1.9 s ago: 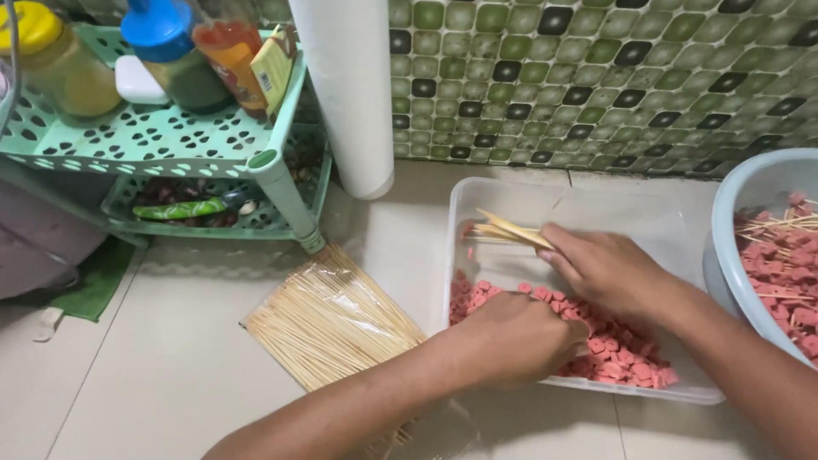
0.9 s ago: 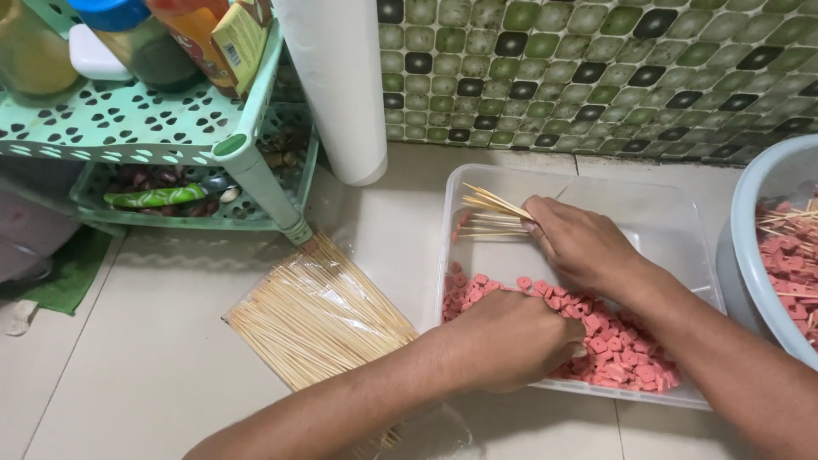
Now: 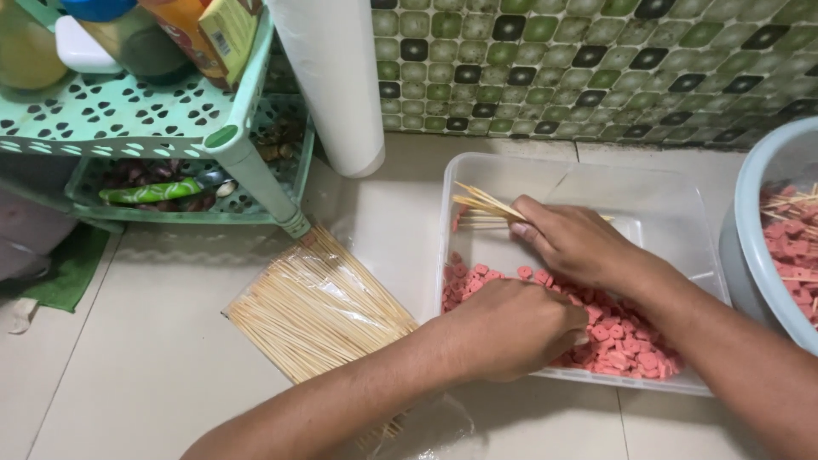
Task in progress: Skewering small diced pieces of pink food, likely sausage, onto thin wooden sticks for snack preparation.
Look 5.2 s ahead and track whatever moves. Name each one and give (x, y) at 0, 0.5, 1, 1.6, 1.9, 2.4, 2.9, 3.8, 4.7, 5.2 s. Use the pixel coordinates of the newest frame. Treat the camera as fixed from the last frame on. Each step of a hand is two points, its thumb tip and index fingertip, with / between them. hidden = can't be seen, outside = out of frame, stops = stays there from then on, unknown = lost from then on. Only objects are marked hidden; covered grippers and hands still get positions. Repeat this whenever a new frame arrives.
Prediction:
bunch of wooden skewers: (504, 211) (567, 248) (576, 254) (562, 267) (562, 273) (561, 274) (562, 274) (617, 225) (623, 239) (624, 237)
left hand: (573, 338)/(552, 340) (519, 313)/(551, 292) (532, 325)/(542, 320) (537, 342)/(564, 347) (535, 347)/(571, 357) (535, 342)/(566, 351) (533, 345)/(549, 353) (555, 215)/(567, 196) (547, 212)/(545, 199) (548, 218)/(547, 197)
right hand: (517, 225)/(526, 233) (591, 261)/(598, 280) (610, 291)/(592, 255) (603, 296)/(596, 285) (601, 297)/(594, 291) (597, 299)/(596, 299) (599, 299)/(590, 296) (622, 260)/(608, 237) (619, 269)/(618, 248) (620, 266)/(617, 245)

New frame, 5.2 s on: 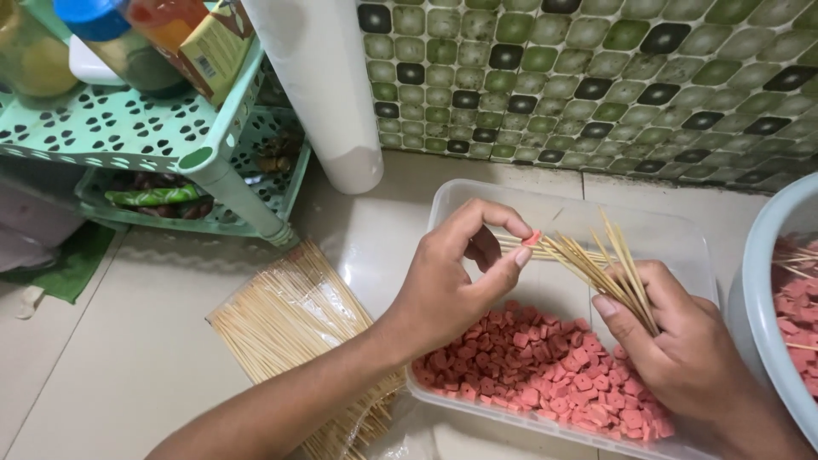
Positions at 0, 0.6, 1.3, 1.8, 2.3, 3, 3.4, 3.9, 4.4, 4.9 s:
bunch of wooden skewers: (613, 279) (608, 282) (598, 266) (570, 269) (504, 246) (501, 239) (504, 226) (492, 239) (502, 234) (536, 230)
pink sausage piece: (533, 238) (533, 249) (521, 241) (494, 247) hidden hidden hidden hidden hidden (447, 258)
left hand: (521, 258)/(520, 235) (518, 255)/(530, 240) (505, 244)/(513, 240) (555, 426)/(559, 399) (547, 412)/(549, 396) (549, 400)/(544, 396) (549, 401)/(544, 395) (548, 397)/(541, 394) (550, 398)/(538, 402) (530, 333)/(537, 324)
right hand: (607, 310)/(606, 287) (604, 316)/(601, 289) (605, 303)/(593, 292) (581, 304)/(588, 296) (531, 271)/(539, 271) (522, 258)/(525, 259) (527, 249)/(528, 242) (511, 258)/(512, 265) (526, 260)/(523, 263) (559, 262)/(562, 280)

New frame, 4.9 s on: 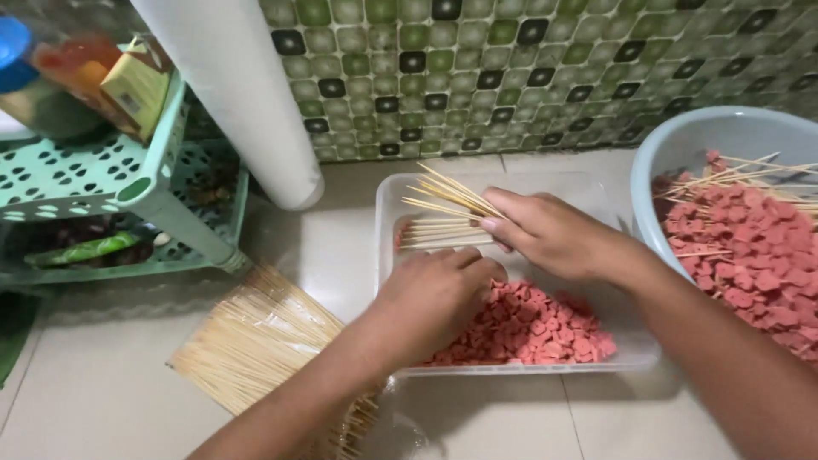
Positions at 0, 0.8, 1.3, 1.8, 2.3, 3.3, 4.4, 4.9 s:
bunch of wooden skewers: (470, 201) (501, 276) (499, 279) (501, 270) (505, 263) (540, 227) (537, 232) (537, 233)
left hand: (482, 289)/(487, 280) (463, 336)/(493, 331) (462, 324)/(507, 322) (436, 329)/(458, 341) (446, 335)/(449, 346) (449, 206)/(462, 184) (451, 214)/(455, 204) (457, 221)/(455, 208)
right hand: (494, 224)/(500, 239) (529, 296)/(527, 292) (528, 299)/(528, 301) (528, 292)/(527, 291) (525, 284)/(533, 288) (548, 258)/(538, 231) (541, 264)/(535, 244) (541, 265)/(536, 242)

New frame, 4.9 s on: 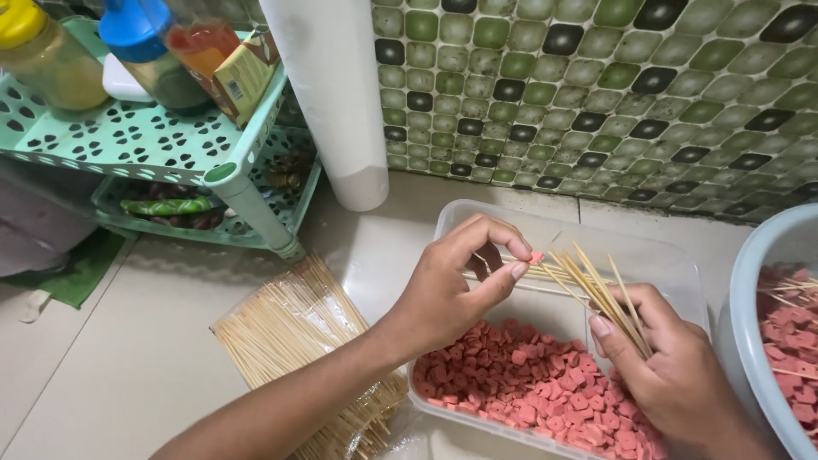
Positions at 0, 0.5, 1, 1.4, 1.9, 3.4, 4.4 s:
bunch of wooden skewers: (603, 296) (603, 299) (596, 297) (587, 285) (525, 299) (491, 252) (500, 250)
pink sausage piece: (534, 258) (532, 264) (526, 273) (516, 271) (475, 306) hidden hidden
single wooden skewer: hidden hidden hidden (556, 302) (507, 331) (469, 285) hidden
left hand: (520, 272)/(522, 258) (523, 274)/(529, 252) (518, 267)/(523, 263) (505, 256)/(514, 242) (535, 429)/(528, 427) (528, 411)/(514, 416) (467, 299)/(475, 292)
right hand: (601, 333)/(601, 307) (599, 333)/(596, 309) (597, 335)/(590, 311) (594, 322)/(580, 311) (548, 330)/(545, 316) (509, 275)/(507, 276) (521, 277)/(514, 275)

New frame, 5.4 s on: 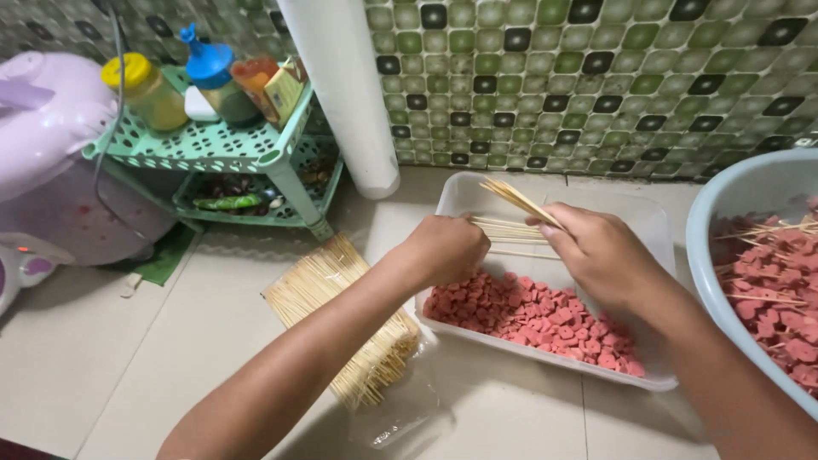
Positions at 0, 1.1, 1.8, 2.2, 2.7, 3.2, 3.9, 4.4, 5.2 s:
bunch of wooden skewers: (529, 207) (566, 254) (568, 276) (568, 273) (568, 263) (564, 255) (492, 229) (481, 226) (480, 221)
pink sausage piece: hidden (489, 260) (479, 241) (481, 236) (486, 229) (486, 227) hidden hidden hidden
left hand: (466, 249)/(465, 256) (479, 271)/(496, 259) (470, 247)/(484, 237) (477, 250)/(488, 238) (477, 246)/(490, 221) (479, 235)/(478, 228) (516, 362)/(505, 330) (510, 340)/(517, 322) (507, 335)/(513, 321)
right hand: (553, 231)/(531, 228) (567, 282)/(561, 264) (570, 301)/(566, 282) (570, 300)/(564, 279) (562, 283)/(561, 274) (560, 278)/(559, 266) (510, 250)/(516, 252) (498, 240)/(499, 243) (492, 237)/(500, 238)

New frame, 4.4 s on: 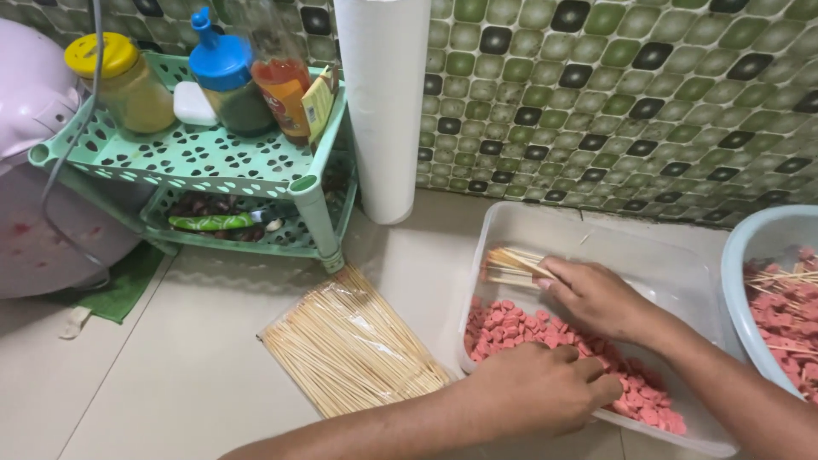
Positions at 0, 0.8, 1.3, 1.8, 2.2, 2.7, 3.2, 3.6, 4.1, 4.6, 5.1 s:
bunch of wooden skewers: (527, 266) (523, 259) (527, 249) (521, 271) (526, 265) (585, 297) (573, 302) (581, 295) (587, 280) (622, 266) (631, 274)
pink sausage piece: hidden hidden hidden hidden hidden hidden hidden hidden hidden (593, 275) (585, 231)
single wooden skewer: hidden hidden hidden (521, 281) (526, 285) (591, 272) stops
left hand: (587, 401)/(592, 381) (583, 396)/(587, 379) (581, 393)/(587, 377) (580, 390)/(579, 376) (609, 430)/(588, 382) (545, 342)/(534, 330) (520, 349)/(531, 340) (543, 334)/(548, 323) (563, 340)/(560, 333) (590, 279)/(586, 271) (584, 243)/(586, 228)
right hand: (547, 283)/(545, 284) (539, 279)/(544, 278) (548, 267)/(542, 266) (534, 292)/(542, 291) (534, 290)/(537, 280) (604, 318)/(587, 309) (607, 333)/(588, 319) (611, 325)/(593, 311) (613, 315)/(594, 302) (634, 304)/(618, 283) (636, 304)/(628, 287)

